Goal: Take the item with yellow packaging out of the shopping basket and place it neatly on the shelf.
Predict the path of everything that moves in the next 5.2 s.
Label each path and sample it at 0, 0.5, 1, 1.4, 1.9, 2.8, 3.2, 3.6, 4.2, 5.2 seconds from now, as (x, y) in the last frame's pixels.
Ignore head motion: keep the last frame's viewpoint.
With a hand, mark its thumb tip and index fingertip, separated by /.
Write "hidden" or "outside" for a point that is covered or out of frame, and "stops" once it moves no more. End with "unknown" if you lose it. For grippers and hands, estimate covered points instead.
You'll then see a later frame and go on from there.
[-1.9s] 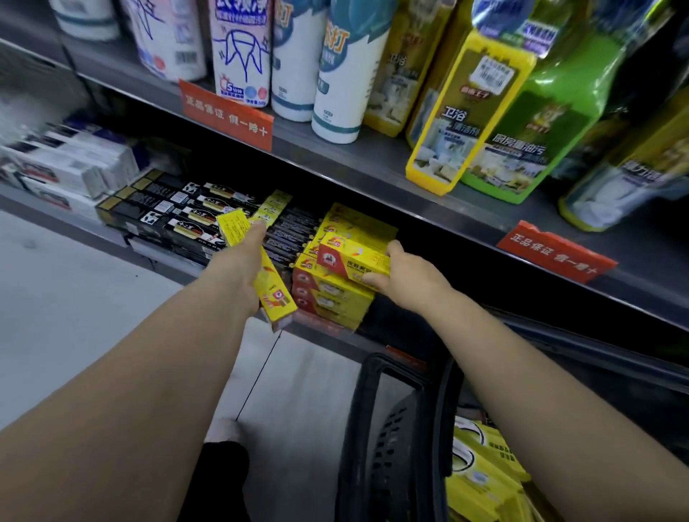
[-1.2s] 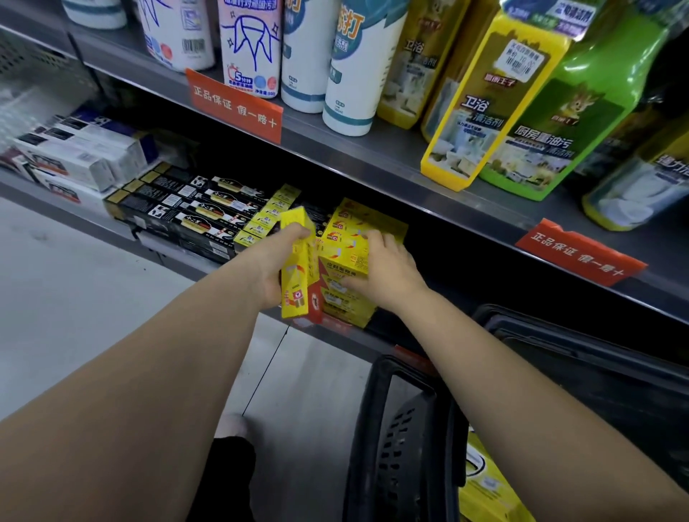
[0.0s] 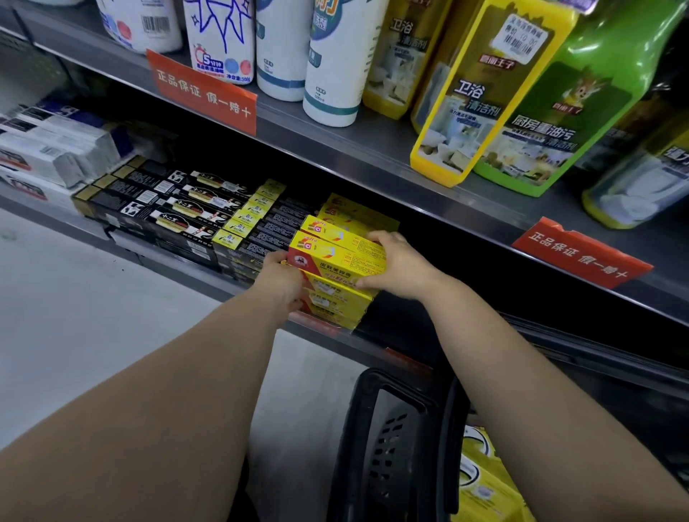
yellow box with red end: (334, 262) (334, 260) (327, 257) (327, 257) (327, 257) (327, 257) (327, 257) (341, 264) (354, 265) (314, 247)
yellow box with red end: (342, 238) (343, 238) (335, 236) (335, 236) (335, 236) (335, 236) (335, 236) (344, 244) (360, 247) (356, 249)
yellow box with red end: hidden hidden (590, 491) (554, 447) (566, 454) (472, 322) (386, 222) (346, 225) (355, 229) (349, 225)
yellow shoe polish box: hidden hidden (480, 487) (480, 487) (480, 487) (480, 487) (480, 487) (480, 487) (480, 487) (535, 482)
left hand: (294, 282)/(287, 254) (306, 264)/(295, 235) (562, 486)/(582, 482) (537, 499)/(548, 494) (539, 498)/(538, 478) (392, 230)/(407, 261) (309, 261)/(280, 212) (324, 276)/(304, 203) (361, 276)/(352, 217) (602, 472)/(539, 439)
right hand: (352, 285)/(366, 231) (360, 284)/(371, 231) (558, 461)/(549, 437) (557, 472)/(558, 425) (554, 457)/(572, 437) (489, 340)/(494, 315) (400, 233)/(415, 228) (360, 236)/(361, 218) (398, 260)/(391, 250) (571, 501)/(563, 491)

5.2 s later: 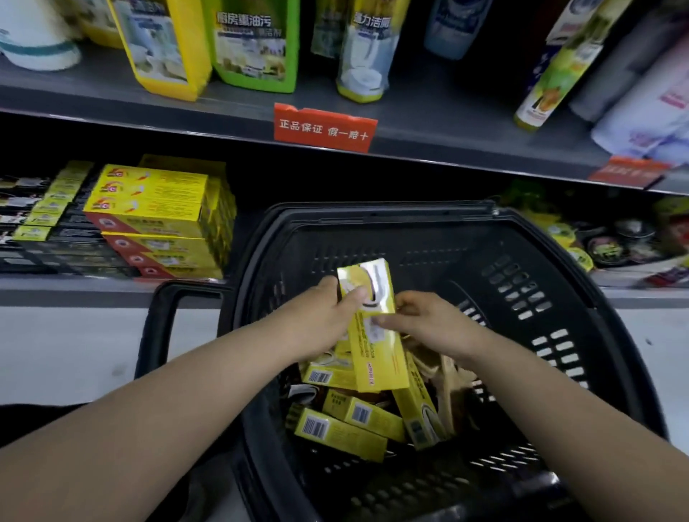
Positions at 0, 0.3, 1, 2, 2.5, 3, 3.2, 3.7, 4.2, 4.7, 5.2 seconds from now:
yellow shoe polish box: (372, 325) (360, 316) (356, 292) (316, 275) (196, 275) (206, 279) (172, 261) (145, 251) (177, 245) (220, 265) (260, 258)
yellow shoe polish box: (364, 415) (364, 415) (378, 394) (354, 241) (221, 223) (251, 239) (300, 242) (257, 261) (273, 260) (261, 260) (261, 260)
black shopping basket: (441, 366) (441, 366) (441, 366) (441, 366) (476, 341) (490, 319) stops
left hand: (366, 285)/(346, 288) (403, 281)/(367, 289) (367, 261)/(369, 283) (358, 200)/(374, 229) (195, 181)/(225, 209) (176, 205)/(215, 229) (129, 215)/(133, 231) (108, 209)/(119, 223) (144, 211)/(155, 220) (226, 220)/(232, 227) (229, 273)/(221, 237)
right hand: (370, 319)/(378, 318) (396, 291)/(371, 300) (375, 387)/(390, 370) (366, 273)/(364, 250) (295, 266)/(299, 258) (226, 240)/(224, 251) (285, 248)/(302, 221) (264, 268)/(260, 240) (250, 239)/(263, 229) (226, 232)/(212, 178) (270, 262)/(260, 241)

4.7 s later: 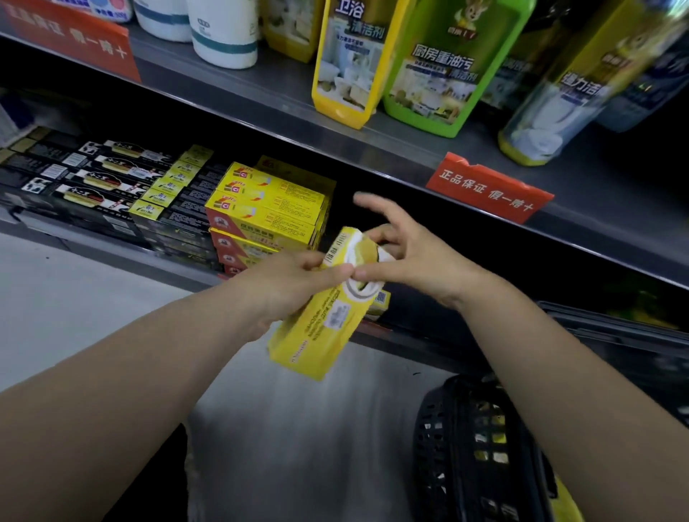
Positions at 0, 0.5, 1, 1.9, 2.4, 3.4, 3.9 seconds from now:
yellow shoe polish box: (328, 305) (364, 303) (350, 267) (356, 271) stops
left hand: (358, 265)/(353, 268) (335, 316)/(330, 269) (297, 271)/(310, 263) (481, 354)/(483, 341) (616, 505)/(601, 486) (641, 404)/(651, 436) (640, 404)/(618, 401)
right hand: (352, 276)/(348, 211) (377, 314)/(369, 286) (367, 283)/(375, 259) (454, 315)/(444, 279) (543, 497)/(541, 455) (675, 446)/(652, 403) (680, 392)/(627, 382)

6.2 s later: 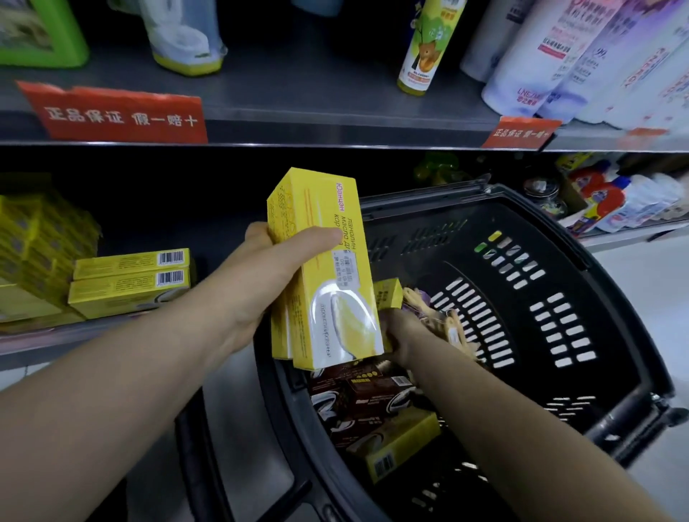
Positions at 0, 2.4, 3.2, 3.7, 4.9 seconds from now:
yellow shoe polish box: (282, 312) (45, 374) (79, 331) (97, 305) (124, 215)
yellow shoe polish box: (326, 267) (58, 307) (125, 224) (83, 227) (132, 228)
yellow shoe polish box: (388, 298) (131, 246) stops
left hand: (337, 235)/(307, 226) (1, 269)/(25, 292) outside/(31, 306) (18, 280)/(60, 285) (122, 282)/(132, 260)
right hand: (370, 322)/(364, 324) (41, 247)/(59, 286) (144, 230)/(142, 210) (109, 227)/(122, 246) (151, 217)/(115, 199)

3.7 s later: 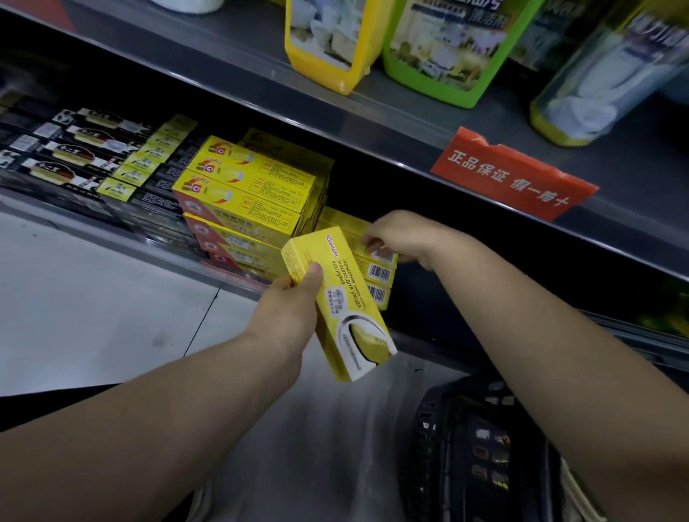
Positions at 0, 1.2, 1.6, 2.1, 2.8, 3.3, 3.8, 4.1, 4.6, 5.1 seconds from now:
yellow shoe polish box: (340, 303) (351, 209) (359, 209) stops
yellow shoe polish box: outside outside outside outside outside (635, 480) (581, 379) (420, 250) (374, 195) (362, 195)
left hand: (314, 264)/(328, 276) (396, 312)/(403, 290) (541, 405)/(551, 381) outside outside/(680, 474) (644, 491)/(643, 481) (646, 444)/(556, 400) (376, 293)/(365, 276) (329, 292)/(355, 258) (329, 286)/(355, 258)
right hand: (365, 231)/(362, 249) (380, 226)/(357, 197) (518, 297)/(498, 290) outside outside/(618, 518) outside (591, 356)/(574, 343) (424, 241)/(431, 233) (383, 210)/(384, 188) (382, 215)/(381, 192)

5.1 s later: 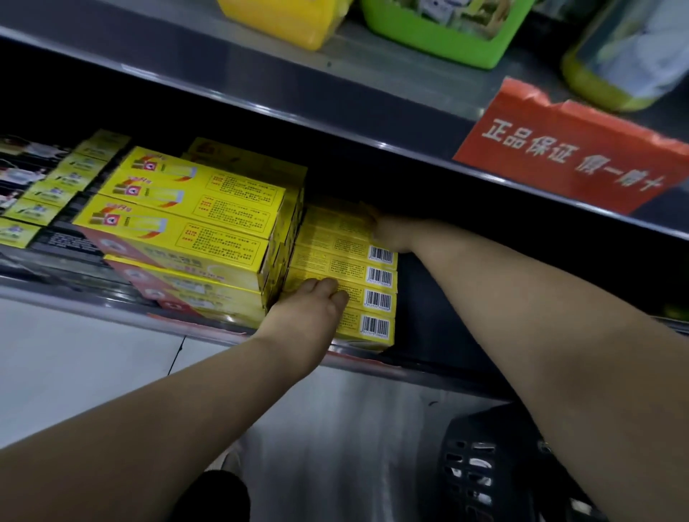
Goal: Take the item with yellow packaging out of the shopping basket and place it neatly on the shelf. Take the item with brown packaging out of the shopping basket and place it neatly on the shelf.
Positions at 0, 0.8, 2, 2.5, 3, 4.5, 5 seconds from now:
yellow shoe polish box: (344, 208) (359, 213) stops
left hand: (318, 324)/(346, 285) outside outside outside outside outside outside
right hand: (372, 228)/(366, 202) outside outside unknown

